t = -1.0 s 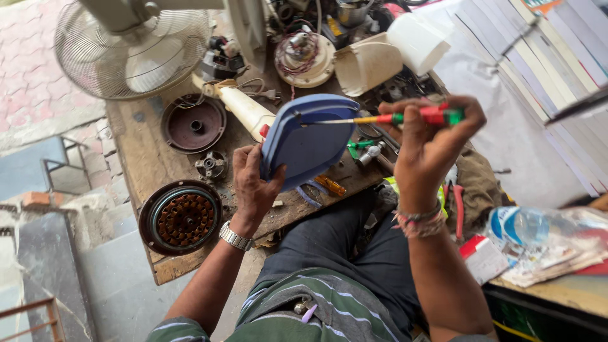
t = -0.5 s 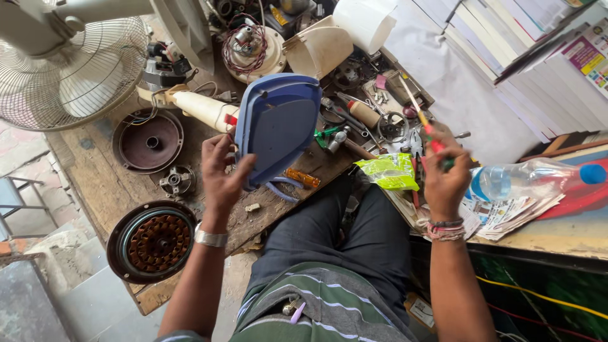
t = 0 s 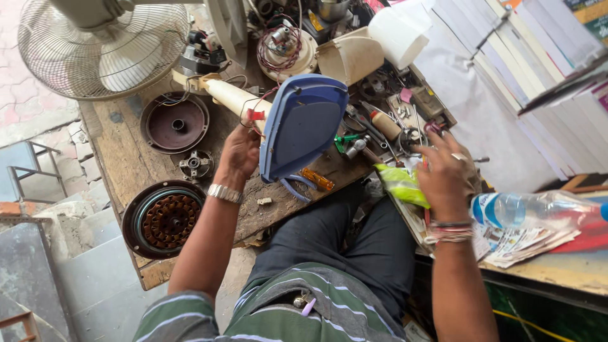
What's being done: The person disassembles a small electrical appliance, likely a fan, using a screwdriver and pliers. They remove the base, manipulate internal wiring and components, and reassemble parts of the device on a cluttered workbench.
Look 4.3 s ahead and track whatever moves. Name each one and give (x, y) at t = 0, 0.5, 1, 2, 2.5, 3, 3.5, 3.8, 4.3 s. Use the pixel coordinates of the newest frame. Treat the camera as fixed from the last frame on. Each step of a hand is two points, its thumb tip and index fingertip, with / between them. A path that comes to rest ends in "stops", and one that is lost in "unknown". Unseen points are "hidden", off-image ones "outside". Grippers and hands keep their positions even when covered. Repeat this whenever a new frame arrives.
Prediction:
blue plastic fan base: (304, 125) (300, 131) (367, 127) (316, 39) stops
red and green handled screwdriver: (435, 149) (419, 153) stops
cream fan stand with motor and wiring: (236, 101) (239, 98) (248, 106) (254, 111) stops
left hand: (248, 113)/(258, 119) (254, 82)/(261, 88) (243, 85)/(256, 87) (258, 147)/(265, 142) (266, 176)/(268, 171) (280, 195)/(279, 184) (279, 180)/(278, 169) (253, 154)/(253, 148) (275, 139)/(267, 128)
right hand: (410, 165)/(410, 151) (291, 120)/(280, 112) (406, 110)/(390, 103) (347, 82)/(351, 38) (346, 205)/(347, 199) (362, 225)/(364, 218) (324, 137)/(323, 126) (317, 102)/(317, 95) (309, 115)/(312, 97)

